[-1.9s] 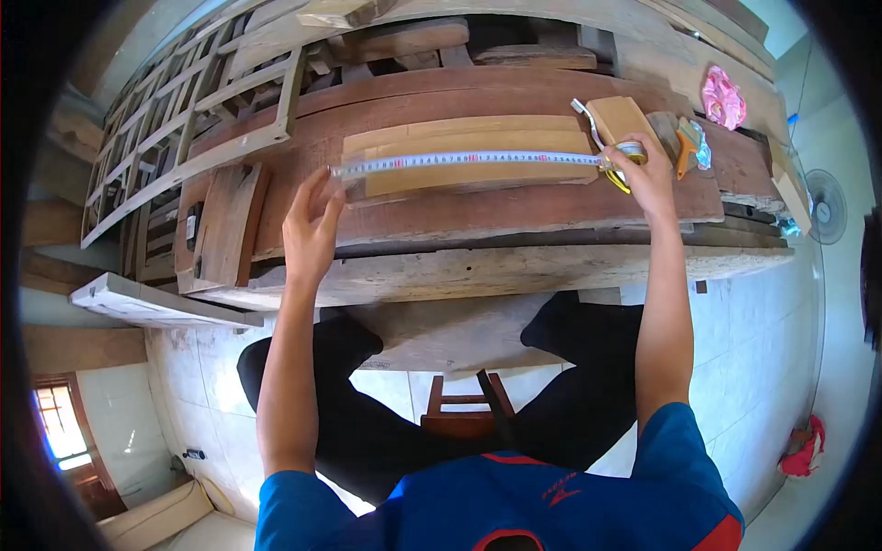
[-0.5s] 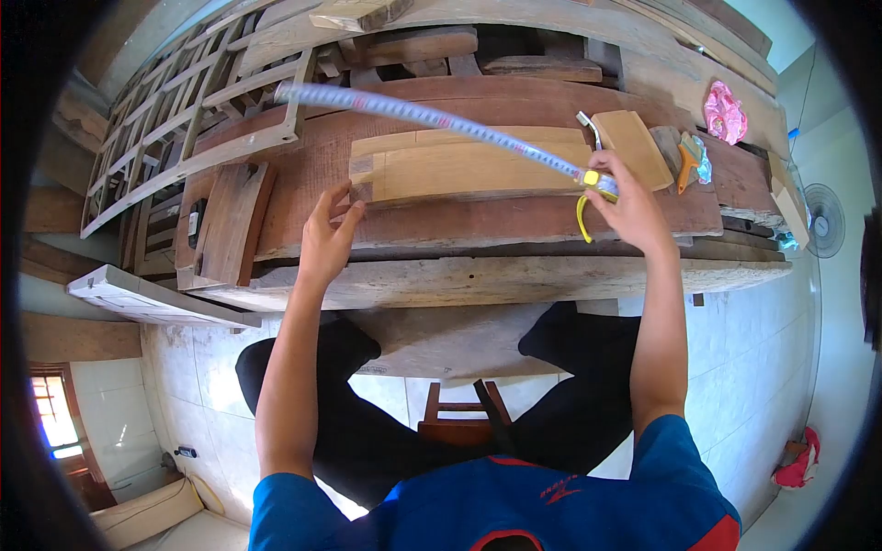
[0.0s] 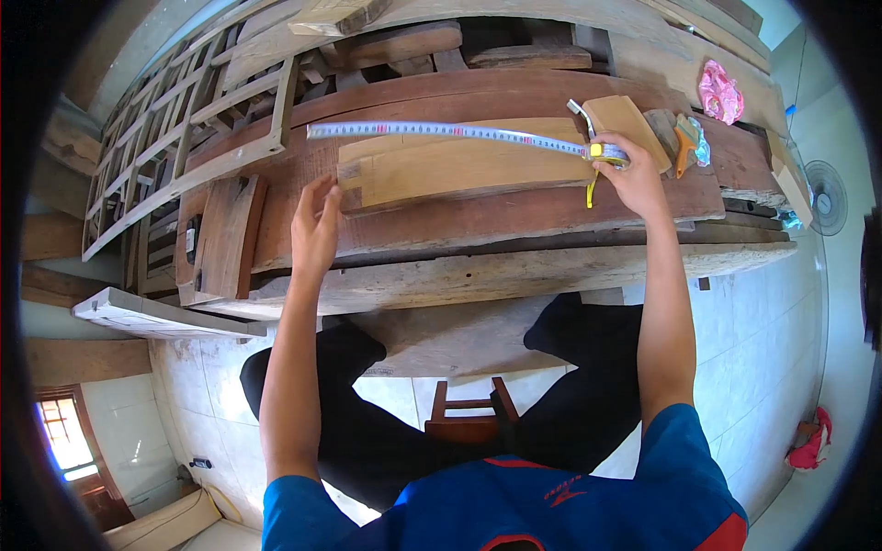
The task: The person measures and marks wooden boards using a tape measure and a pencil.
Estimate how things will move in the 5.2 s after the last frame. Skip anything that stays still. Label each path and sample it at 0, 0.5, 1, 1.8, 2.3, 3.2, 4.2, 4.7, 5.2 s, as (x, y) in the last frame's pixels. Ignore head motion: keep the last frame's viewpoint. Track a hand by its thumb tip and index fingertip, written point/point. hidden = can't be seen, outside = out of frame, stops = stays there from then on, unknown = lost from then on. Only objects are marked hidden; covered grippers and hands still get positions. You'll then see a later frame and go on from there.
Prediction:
yellow and silver tape measure: (608, 153) (606, 133) (598, 126) (593, 124) (593, 121) (589, 123) (587, 129) (586, 129) (596, 127)
left hand: (337, 191)/(329, 177) (327, 173)/(324, 160) (340, 163)/(340, 150) (339, 161)/(335, 153) (338, 164)/(333, 151) (354, 170)/(342, 156) (355, 172)/(342, 156) stops
right hand: (598, 165)/(597, 144) (599, 140)/(596, 121) (592, 132)/(591, 121) (583, 124)/(592, 115) (580, 120)/(588, 111) (582, 121)/(587, 111) (579, 135)/(575, 121) (574, 130)/(577, 120) (581, 126)/(591, 109)

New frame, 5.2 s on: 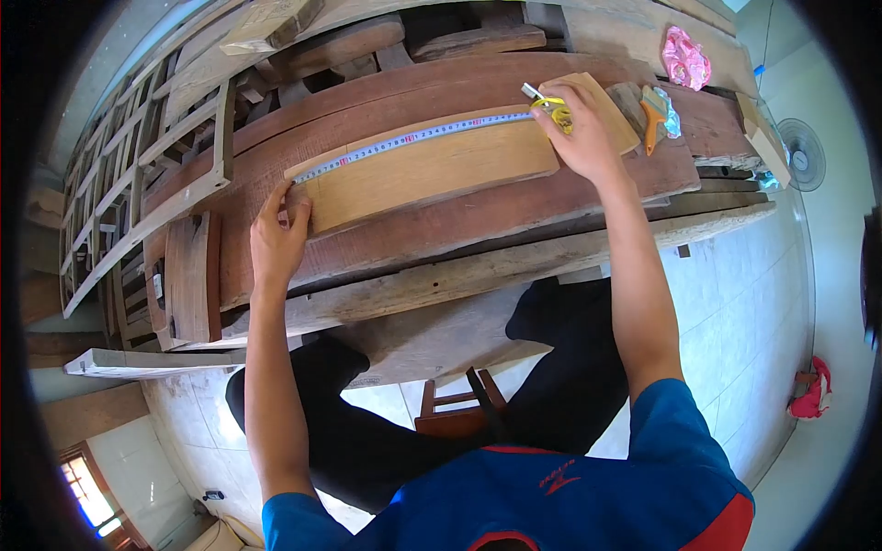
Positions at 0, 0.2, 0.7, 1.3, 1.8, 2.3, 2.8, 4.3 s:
yellow and silver tape measure: (554, 112) (569, 121) (569, 121) (556, 113) (541, 129) (443, 199) (456, 204) (575, 159)
left hand: (306, 200)/(289, 181) (322, 197)/(287, 156) (375, 226)/(354, 198) (290, 180)/(287, 180) (279, 202)/(274, 195) (379, 226)/(374, 199) (354, 230)/(356, 211) (290, 234)/(278, 220)
right hand: (536, 113)/(546, 93) (497, 125)/(511, 100) (484, 128)/(497, 104) (549, 131)/(556, 97) (512, 136)/(531, 113) (428, 209)/(437, 191) (426, 226)/(441, 204) (566, 152)/(562, 150)

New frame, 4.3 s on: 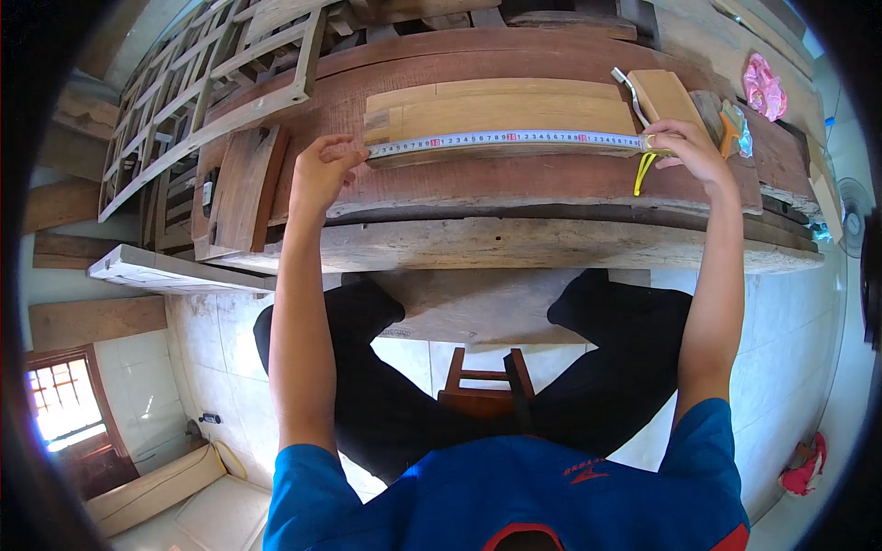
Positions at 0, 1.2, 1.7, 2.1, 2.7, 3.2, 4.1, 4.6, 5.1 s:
yellow and silver tape measure: (660, 142) (655, 122) (655, 114) (657, 102) (651, 93) (650, 98) (658, 121) (662, 130) (659, 130)
left hand: (364, 154)/(353, 141) (344, 130)/(347, 123) (357, 127)/(360, 117) (356, 122)/(362, 110) (360, 115)/(362, 108) (364, 114)/(366, 106) (346, 133)/(340, 118) (358, 144)/(350, 127) (363, 152)/(348, 140)
right hand: (650, 137)/(645, 136) (640, 122)/(650, 118) (639, 114)/(649, 110) (641, 103)/(648, 103) (632, 96)/(644, 97) (637, 103)/(644, 105) (637, 125)/(651, 110) (642, 131)/(660, 116) (639, 126)/(661, 121)

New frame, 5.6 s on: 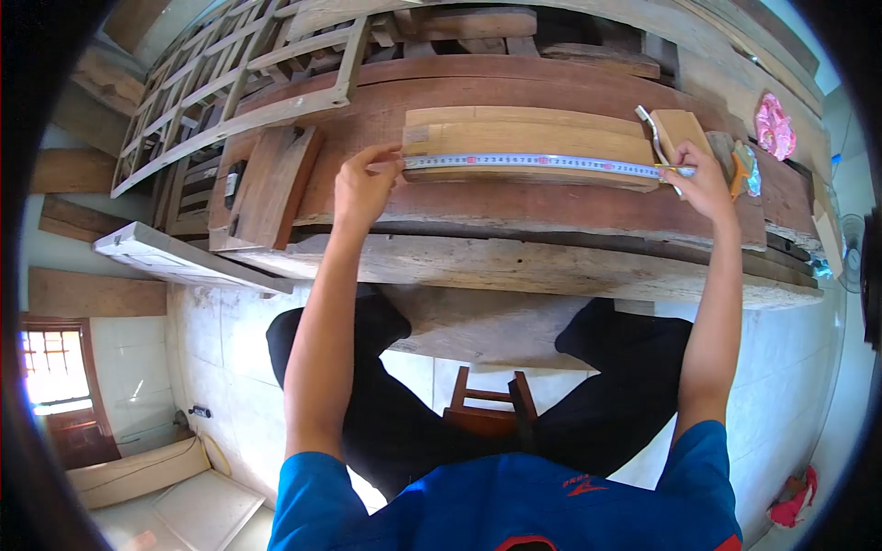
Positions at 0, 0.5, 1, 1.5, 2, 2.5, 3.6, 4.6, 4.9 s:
yellow and silver tape measure: (678, 171) (678, 173) (681, 175) (678, 181) (678, 175) (678, 163) (677, 152) (674, 158) (676, 161)
left hand: (400, 163)/(396, 152) (398, 165)/(391, 157) (401, 161)/(389, 158) (401, 161)/(391, 156) (403, 162)/(393, 159) (393, 149)/(390, 144) (393, 145)/(395, 144) (396, 150)/(398, 149) (398, 152)/(401, 149)
right hand: (662, 171)/(680, 167) (662, 175)/(683, 172) (668, 172)/(685, 168) (667, 168)/(678, 169) (662, 175)/(674, 169) (664, 154)/(680, 155) (660, 144)/(680, 142) (657, 154)/(673, 154) (655, 158)/(678, 157)

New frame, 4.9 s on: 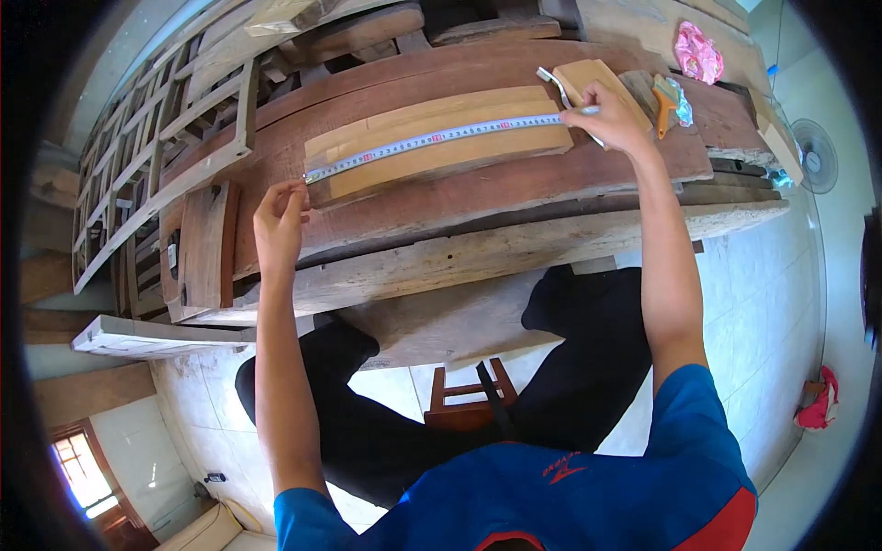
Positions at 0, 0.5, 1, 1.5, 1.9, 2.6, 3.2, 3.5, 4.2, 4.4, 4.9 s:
yellow and silver tape measure: (582, 113) (586, 113) (581, 107) (579, 102) (575, 95) (573, 93) (578, 99) (575, 105) (593, 111) (571, 119) (577, 110)
long light-coloured wooden board: (436, 135) (436, 135) (436, 135) (436, 135) (436, 135) (436, 135) (436, 135) (436, 135) (436, 135) (430, 137) (409, 118)
left hand: (300, 188)/(304, 183) (301, 189)/(301, 182) (309, 190)/(305, 177) (291, 170)/(293, 163) (294, 165)/(297, 160) (301, 165)/(300, 155) (291, 166)/(286, 153) (281, 175)/(268, 161) (306, 172)/(296, 157) (315, 160)/(303, 158) (285, 163)/(264, 156)
right hand: (562, 116)/(589, 107) (566, 110)/(591, 103) (560, 102)/(588, 93) (567, 74)/(585, 87) (564, 65)/(580, 84) (553, 90)/(577, 93) (563, 99)/(584, 91) (552, 103)/(567, 103) (578, 93)/(566, 95) (555, 98)/(544, 104) (566, 88)/(555, 90)

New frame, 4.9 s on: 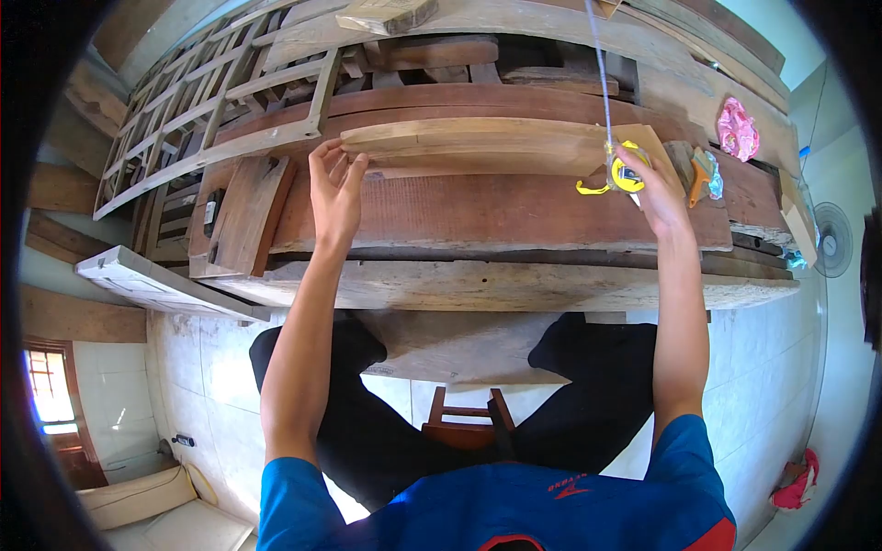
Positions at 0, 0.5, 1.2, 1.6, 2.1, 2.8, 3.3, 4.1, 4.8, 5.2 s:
left hand: (363, 154)/(340, 142) (354, 152)/(341, 140) (326, 158)/(324, 165) (345, 159)/(342, 155) (340, 152)/(338, 148) (347, 159)/(339, 154) stops
right hand: (622, 150)/(611, 149) (631, 146)/(622, 145) (602, 178)/(618, 168) (616, 164)/(638, 153) (609, 161)/(635, 144) (613, 158)/(629, 147) (615, 162)/(628, 154) stops

